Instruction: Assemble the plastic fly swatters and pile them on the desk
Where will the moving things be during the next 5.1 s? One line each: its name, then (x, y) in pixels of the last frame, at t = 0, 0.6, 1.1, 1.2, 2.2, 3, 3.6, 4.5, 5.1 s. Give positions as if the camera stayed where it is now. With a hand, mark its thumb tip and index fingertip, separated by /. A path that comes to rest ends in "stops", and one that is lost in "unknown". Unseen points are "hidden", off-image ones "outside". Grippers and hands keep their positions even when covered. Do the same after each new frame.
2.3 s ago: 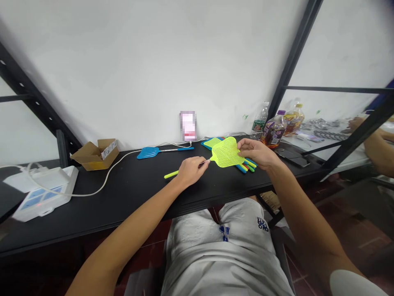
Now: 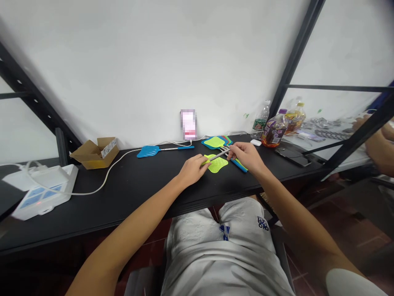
lime green mesh swatter head: (217, 165) (217, 165) (217, 165) (217, 165) (217, 165) (217, 165) (217, 165) (211, 167) (205, 187)
lime green swatter handle grip: (206, 162) (201, 161) (198, 163) (198, 164) (198, 162) (204, 164) (205, 165) (188, 154) (192, 156)
metal rod of the green swatter: (222, 154) (243, 144) (233, 149) (234, 153) (230, 161) (237, 147) (231, 151) (198, 136) (194, 137)
left hand: (210, 163)/(208, 166) (205, 162)/(202, 166) (199, 163)/(198, 163) (198, 164)/(197, 162) (198, 163)/(198, 163) (210, 165)/(211, 163) (210, 165)/(212, 162) (196, 148)/(196, 148) (191, 151)/(193, 153)
right hand: (229, 146)/(229, 156) (262, 126)/(262, 137) (248, 135)/(249, 142) (244, 139)/(245, 144) (226, 168)/(227, 169) (227, 154)/(225, 154) (219, 159)/(216, 158) (209, 191)/(210, 174) (217, 193)/(211, 194)

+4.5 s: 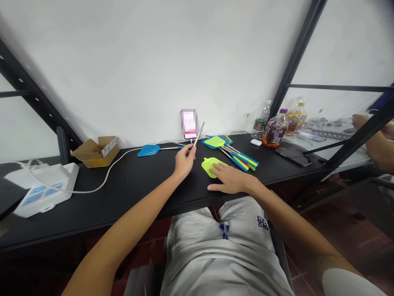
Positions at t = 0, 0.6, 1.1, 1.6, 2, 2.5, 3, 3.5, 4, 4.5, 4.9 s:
lime green mesh swatter head: (211, 166) (205, 186) (254, 135) (250, 138) (251, 140) (246, 141) (244, 141) (247, 130) (244, 131) (270, 112) (238, 122)
lime green swatter handle grip: (188, 153) (193, 155) (197, 157) (198, 160) hidden hidden hidden (202, 162) (203, 162) (224, 159) (272, 167)
metal rod of the green swatter: (198, 136) (195, 136) (213, 146) (215, 152) (218, 153) (217, 154) (216, 153) (217, 152) (216, 152) (240, 139) (252, 142)
left hand: (196, 147)/(196, 147) (191, 150)/(193, 153) (204, 155)/(206, 153) (206, 158)/(209, 157) (207, 160)/(209, 159) (206, 160)/(209, 162) (204, 158)/(207, 160) (209, 161)/(211, 161) (210, 161)/(211, 162) (201, 158)/(199, 146) (189, 155)/(179, 147)
right hand: (209, 190)/(210, 173) (217, 192)/(210, 193) (263, 130)/(260, 126) (257, 130)/(257, 132) (256, 131)/(255, 133) (250, 133)/(251, 135) (248, 134)/(249, 130) (230, 141)/(226, 146) (225, 145)/(220, 148) (236, 138)/(234, 143) (247, 148)/(246, 145)

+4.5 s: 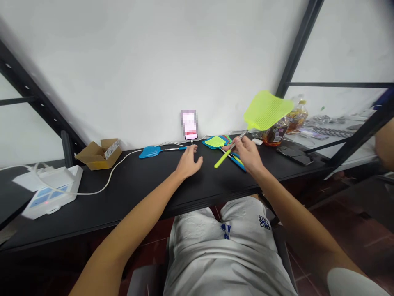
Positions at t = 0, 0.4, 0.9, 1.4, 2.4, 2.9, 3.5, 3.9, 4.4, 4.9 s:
lime green mesh swatter head: (267, 112) (237, 123) (235, 133) (230, 140) stops
lime green swatter handle grip: (222, 160) (272, 166) hidden hidden (262, 165) stops
metal rod of the green swatter: (239, 139) (251, 142) (248, 144) (243, 151) stops
blue mesh swatter head: (150, 152) (150, 152) (150, 152) (149, 154) (167, 153) (213, 158) (226, 158) (226, 157) (224, 153) (224, 152)
blue swatter handle grip: (183, 148) (183, 148) (183, 148) (188, 153) (187, 179) (177, 188) (173, 167) (173, 169) (172, 171) (170, 173)
metal rod of the blue swatter: (171, 150) (171, 150) (171, 150) (170, 154) (187, 161) (201, 166) (204, 161) (204, 162) (203, 161) (201, 161)
left hand: (201, 158)/(199, 147) (189, 156)/(180, 148) (187, 155)/(178, 147) (187, 156)/(179, 152) (183, 163)/(178, 162) (198, 171)/(196, 171) (207, 162)/(204, 166) (208, 162)/(201, 169) stops
right hand: (234, 138)/(233, 143) (247, 148)/(245, 145) (252, 148)/(248, 146) (247, 151)/(246, 147) (249, 142)/(245, 143) (243, 143)/(241, 145) (232, 154)/(236, 155) (234, 154)/(237, 157) (233, 150)/(233, 152) (236, 141)/(230, 150)

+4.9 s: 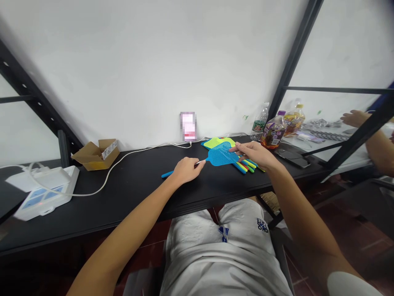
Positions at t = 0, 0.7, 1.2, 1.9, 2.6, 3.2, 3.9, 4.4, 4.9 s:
blue mesh swatter head: (222, 155) (219, 157) (212, 160) (211, 167) stops
blue swatter handle grip: (168, 174) (165, 175) (166, 175) (177, 171) (201, 163) (199, 162) (198, 159) (199, 160) (200, 163)
metal rod of the blue swatter: (199, 163) (196, 162) (197, 162) (208, 165) (217, 156) (219, 150) (229, 158) (219, 165) (224, 158)
left hand: (205, 162)/(197, 172) (204, 160)/(193, 171) (204, 160)/(193, 171) (209, 166)/(211, 167) (208, 164)/(208, 166) (206, 162)/(206, 165) (201, 159)/(203, 160) (201, 163)/(204, 160) (205, 164)/(208, 162)
right hand: (234, 143)/(229, 152) (227, 149)/(223, 154) (220, 159)/(223, 165) (213, 166)/(214, 169) (225, 151)/(231, 161) (231, 140)/(232, 150) (224, 148)/(224, 156) (216, 168)/(218, 173) (221, 156)/(223, 157)

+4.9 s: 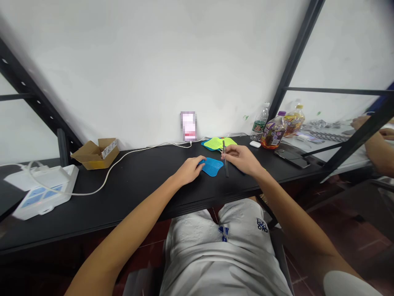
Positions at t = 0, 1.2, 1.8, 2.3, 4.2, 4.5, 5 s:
blue mesh swatter head: (212, 167) (212, 167) (212, 167) (208, 170) hidden (237, 148) (236, 148)
metal rod of the blue swatter: (225, 158) (222, 151) (215, 154) (196, 145) (213, 158) stops
left hand: (206, 164)/(209, 162) (206, 162)/(205, 166) (205, 161)/(206, 162) (191, 154)/(191, 155) (203, 163)/(203, 166) stops
right hand: (222, 156)/(224, 157) (223, 149)/(223, 150) (211, 161)/(210, 161) (201, 195)/(205, 176) unknown

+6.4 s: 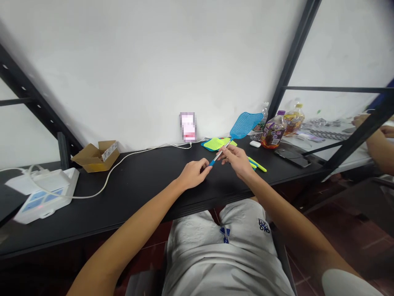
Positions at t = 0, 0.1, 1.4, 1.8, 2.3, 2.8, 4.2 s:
lime green mesh swatter head: (229, 142) (229, 142) (229, 142) (229, 142) (229, 142) (238, 138) (272, 112)
lime green swatter handle grip: (258, 165) (258, 165) (258, 165) (258, 165) (258, 165) hidden (218, 162)
metal rod of the green swatter: hidden hidden hidden hidden hidden (244, 148) (236, 144)
blue mesh swatter head: (246, 125) (251, 123) (225, 140) stops
blue swatter handle grip: (211, 164) (210, 164) (251, 161) (249, 160) (249, 160) (249, 160) hidden
metal rod of the blue swatter: (222, 150) (226, 147) (238, 150) (236, 150) (236, 150) (236, 150) hidden
right hand: (221, 148)/(219, 153) (224, 145)/(222, 150) (243, 155)/(244, 154) (249, 153)/(246, 152) (242, 151)/(246, 159) (244, 151)/(250, 156) (227, 148)/(228, 150)

